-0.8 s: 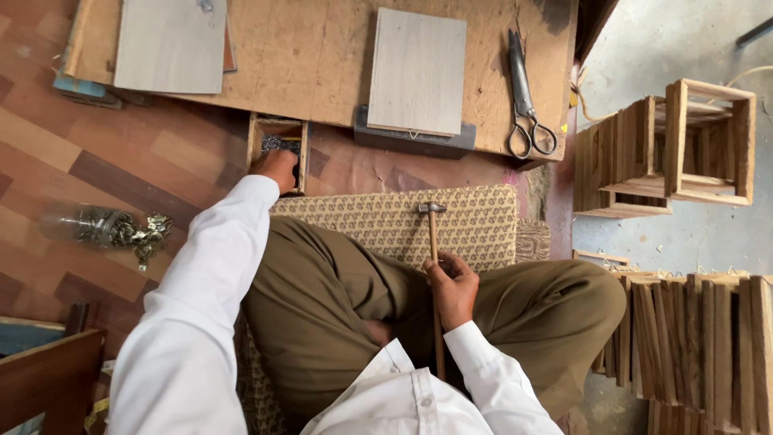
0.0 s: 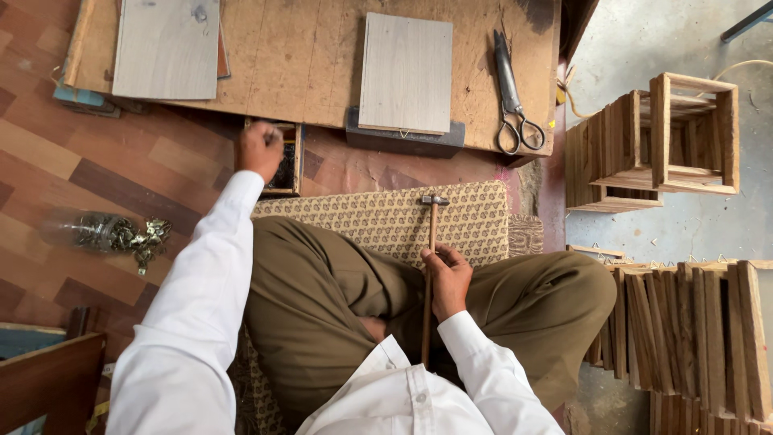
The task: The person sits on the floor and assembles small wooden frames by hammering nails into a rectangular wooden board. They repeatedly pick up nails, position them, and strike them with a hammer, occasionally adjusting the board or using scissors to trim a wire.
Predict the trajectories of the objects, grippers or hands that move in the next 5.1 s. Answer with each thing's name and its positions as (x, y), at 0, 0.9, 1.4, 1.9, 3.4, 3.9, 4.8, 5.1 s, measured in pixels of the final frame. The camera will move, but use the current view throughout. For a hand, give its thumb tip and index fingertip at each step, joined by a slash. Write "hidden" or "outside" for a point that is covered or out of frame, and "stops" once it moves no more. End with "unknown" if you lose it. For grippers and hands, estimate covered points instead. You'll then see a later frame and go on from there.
small hammer with wooden handle: (430, 268) (434, 268) (446, 193) (447, 178) (445, 183) (423, 277) (419, 288) (419, 288)
wooden frame with grey backing board: (407, 74) (407, 74) (407, 74) (407, 74) (407, 74) (408, 75) (721, 237) outside
left hand: (283, 138)/(283, 136) (399, 124)/(402, 123) (404, 129)/(405, 129) (405, 129)/(405, 129) (386, 126)/(395, 120) (401, 138)/(399, 139) (571, 160)/(580, 165) (490, 185)/(495, 181)
right hand: (426, 251)/(429, 244) (432, 283)/(427, 277) (445, 229)/(442, 229) (450, 220)/(456, 211) (453, 214)/(455, 210) (429, 300)/(424, 297) (640, 279)/(661, 269) (766, 333)/outside

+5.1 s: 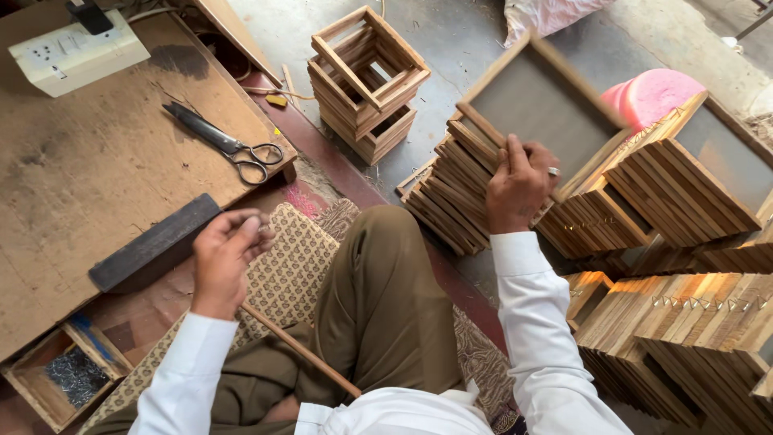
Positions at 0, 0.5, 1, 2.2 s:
wooden frame with grey backing board: (543, 115) (527, 133) (527, 133) hidden
empty rectangular wooden frame: (370, 57) (370, 57) (372, 57) (107, 219)
left hand: (252, 221)/(256, 214) (160, 307)/(163, 303) (180, 295)/(183, 294) (87, 267)/(74, 274)
right hand: (502, 148)/(509, 138) (407, 149)/(416, 135) (375, 104)/(381, 105) (254, 210)/(252, 198)

